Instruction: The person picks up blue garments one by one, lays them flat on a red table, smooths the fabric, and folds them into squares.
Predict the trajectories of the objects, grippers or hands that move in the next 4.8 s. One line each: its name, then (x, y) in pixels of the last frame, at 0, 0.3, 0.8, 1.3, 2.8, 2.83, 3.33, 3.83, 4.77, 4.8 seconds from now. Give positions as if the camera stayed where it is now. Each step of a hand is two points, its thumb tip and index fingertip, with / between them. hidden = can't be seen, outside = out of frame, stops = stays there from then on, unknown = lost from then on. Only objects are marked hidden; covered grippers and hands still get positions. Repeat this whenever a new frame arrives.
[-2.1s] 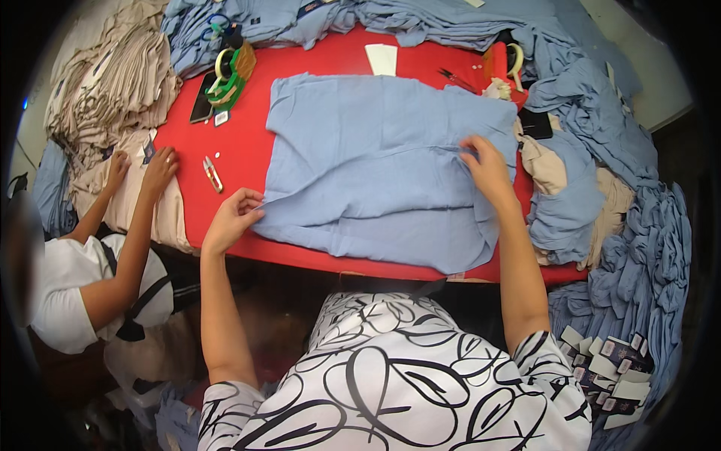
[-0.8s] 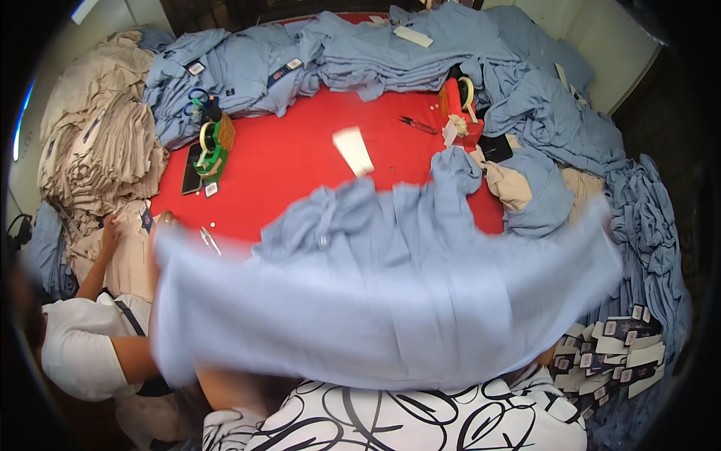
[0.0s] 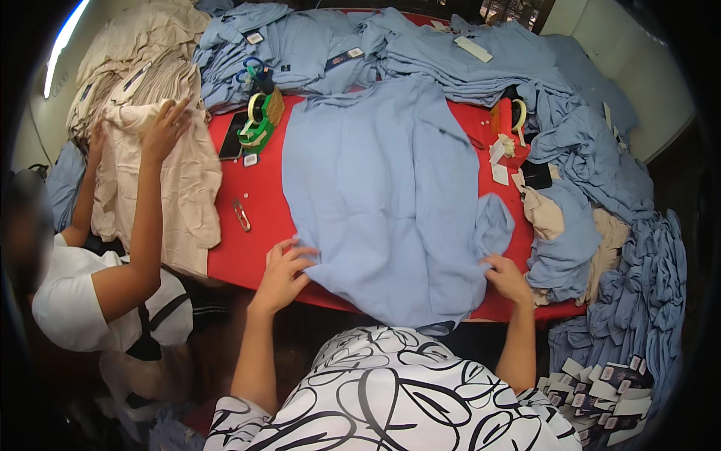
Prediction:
light blue buttoned blouse: (385, 203) (393, 204) (393, 209) (381, 201) (482, 58) stops
light blue buttoned blouse: (329, 62) (329, 62) (329, 62) (329, 62) (321, 37) (325, 33) (380, 104) (401, 234) (373, 242) (374, 246)
left hand: (306, 277)/(312, 265) (261, 185)/(288, 187) (302, 277)/(291, 266) (225, 228)/(226, 235) (340, 34)/(334, 31) (347, 27)/(341, 22) (463, 29)/(470, 1) (330, 188)/(328, 197) (251, 247)/(245, 239) (254, 252)/(247, 243)
right hand: (492, 273)/(487, 265) (533, 191)/(528, 189) (504, 243)/(510, 238) (544, 217)/(540, 210) (464, 136)/(464, 115) (459, 133)/(460, 111) (421, 90)/(418, 83) (455, 191)/(444, 181) (411, 278)/(405, 239) (421, 278)/(416, 239)

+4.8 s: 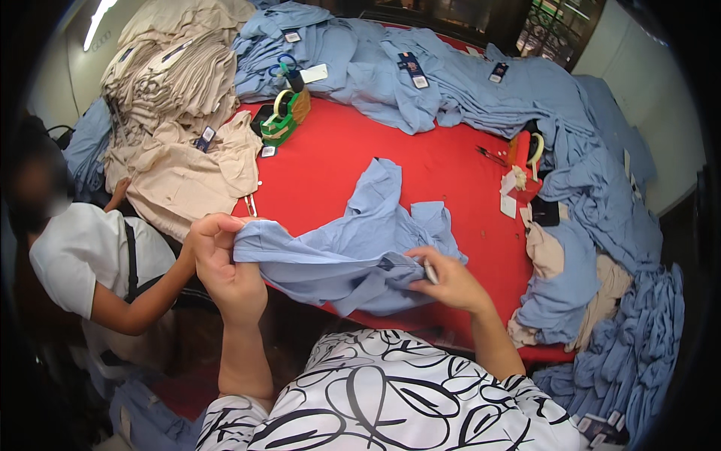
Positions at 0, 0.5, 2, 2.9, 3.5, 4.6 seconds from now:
light blue buttoned blouse: (366, 250) (374, 267) (382, 290) (385, 249) (385, 256) (389, 249)
left hand: (249, 225)/(245, 216) (259, 251)/(277, 250) (344, 225)/(329, 194) (367, 207)/(360, 179) (391, 200)/(392, 192) (400, 190)/(398, 184)
right hand: (407, 291)/(411, 253) (411, 322)/(409, 305) (450, 241)/(463, 223) (438, 195)/(444, 179) (410, 205)/(413, 196) (408, 190)/(415, 190)

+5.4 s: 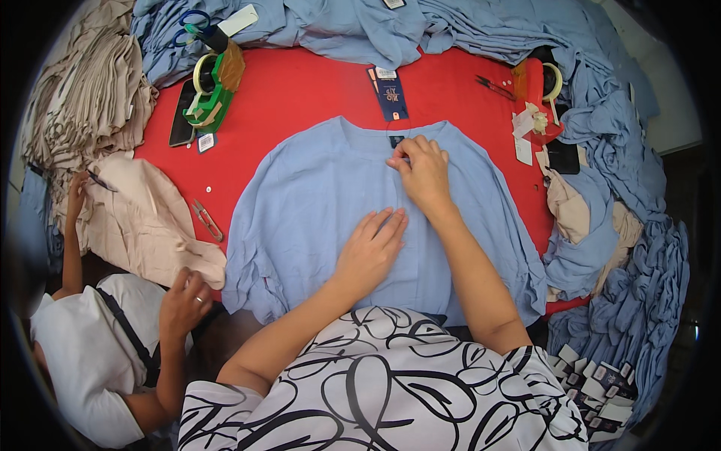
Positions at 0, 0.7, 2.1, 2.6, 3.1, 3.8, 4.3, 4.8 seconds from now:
light blue buttoned blouse: (392, 223) (385, 220) (392, 241) (418, 254) (419, 245) (428, 244) (434, 240) (443, 236)
left hand: (398, 244)/(405, 218) (352, 199)/(357, 179) (244, 267)/(225, 254) (296, 231)/(303, 215) (319, 191)/(320, 177) (374, 251)/(380, 230) (372, 232)/(369, 205) (474, 282)/(489, 228)
right hand: (391, 162)/(402, 158) (384, 161)/(374, 142) (322, 229)/(335, 182) (495, 206)/(477, 192) (383, 204)/(387, 178) (482, 246)/(477, 222) (524, 270)/(525, 252) (597, 262)/(591, 257)

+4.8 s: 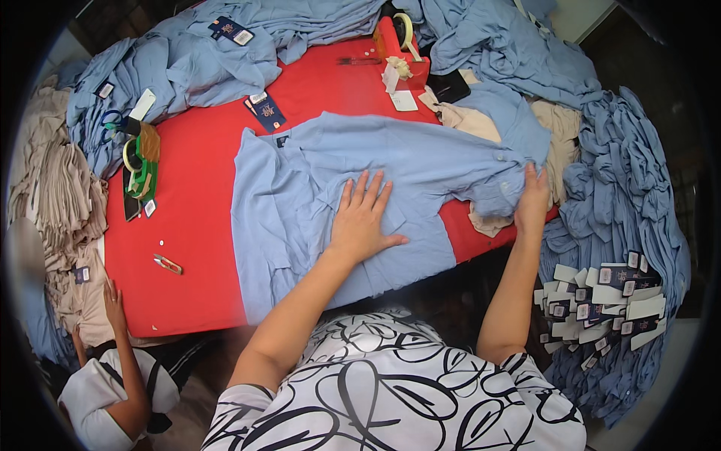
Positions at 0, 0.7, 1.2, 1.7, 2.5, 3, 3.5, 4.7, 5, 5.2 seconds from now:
light blue buttoned blouse: (349, 209) (294, 225) (286, 229) (304, 217) (270, 185) (290, 196) (285, 197) (301, 194) (293, 225) (297, 336)
left hand: (402, 238)/(389, 182) (213, 271)/(218, 251) (254, 280)/(241, 251) (263, 276)/(245, 261) (125, 156)/(125, 151) (239, 310)/(222, 293) (215, 318)/(212, 316) (199, 300)/(198, 301) (178, 350)/(170, 343) (98, 332)/(92, 309)
right hand: (527, 164)/(521, 163) (335, 188)/(323, 164) (264, 259)/(252, 223) (422, 133)/(415, 133) (411, 67)/(412, 62) (437, 239)/(433, 231) (440, 237)/(443, 230) (451, 196)/(453, 193) (519, 230)/(524, 222) (568, 174)/(570, 150)

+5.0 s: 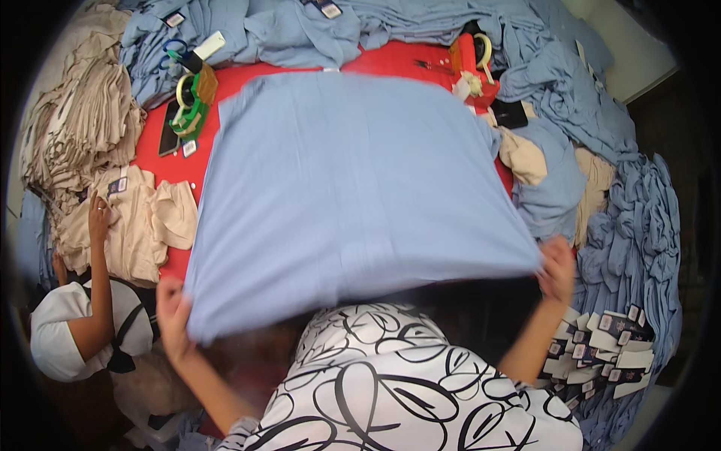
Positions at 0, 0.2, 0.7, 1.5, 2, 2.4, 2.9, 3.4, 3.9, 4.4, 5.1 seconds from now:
light blue buttoned blouse: (355, 197) (369, 303) (332, 153) (331, 175) (331, 179) (329, 177) (341, 164) (333, 145) (322, 84) (404, 179) outside
left hand: (182, 300)/(175, 290) (98, 258)/(98, 231) (267, 275)/(252, 232) (328, 263)/(325, 236) (315, 261)/(282, 226) (273, 289)/(252, 259) (216, 185)/(236, 179) (251, 249)/(238, 239) (214, 164)/(223, 167) (226, 213)/(232, 217) unknown
right hand: (548, 258)/(553, 252) (605, 215)/(609, 196) (460, 224)/(455, 202) (386, 244)/(377, 229) (371, 256)/(382, 214) (465, 246)/(456, 223) (506, 135)/(505, 137) (469, 171)/(473, 171) (526, 128)/(526, 128) (619, 156)/(613, 166) unknown

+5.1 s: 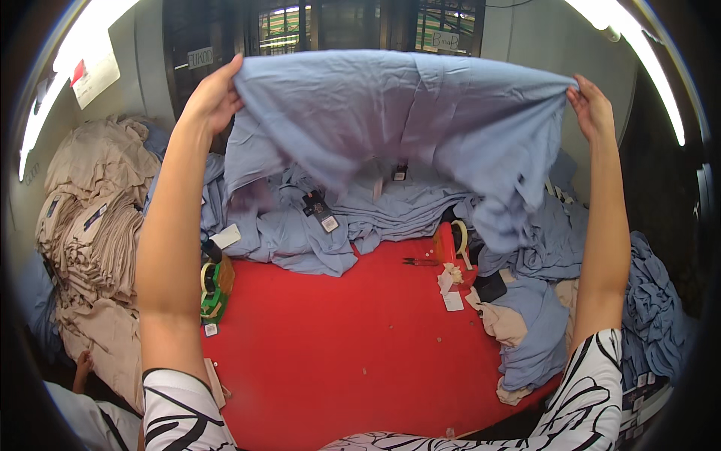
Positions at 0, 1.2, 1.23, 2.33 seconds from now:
light blue buttoned blouse: (400, 124) (389, 191) stops
light blue buttoned blouse: (306, 239) (306, 239) (306, 239) (287, 263)
left hand: (241, 58)/(255, 67) (436, 431)/(429, 416) (449, 417)/(448, 408) (310, 281)/(311, 279)
right hand: (580, 82)/(574, 78) (378, 305)/(372, 301) (376, 311)/(370, 307) (381, 300)/(375, 296)

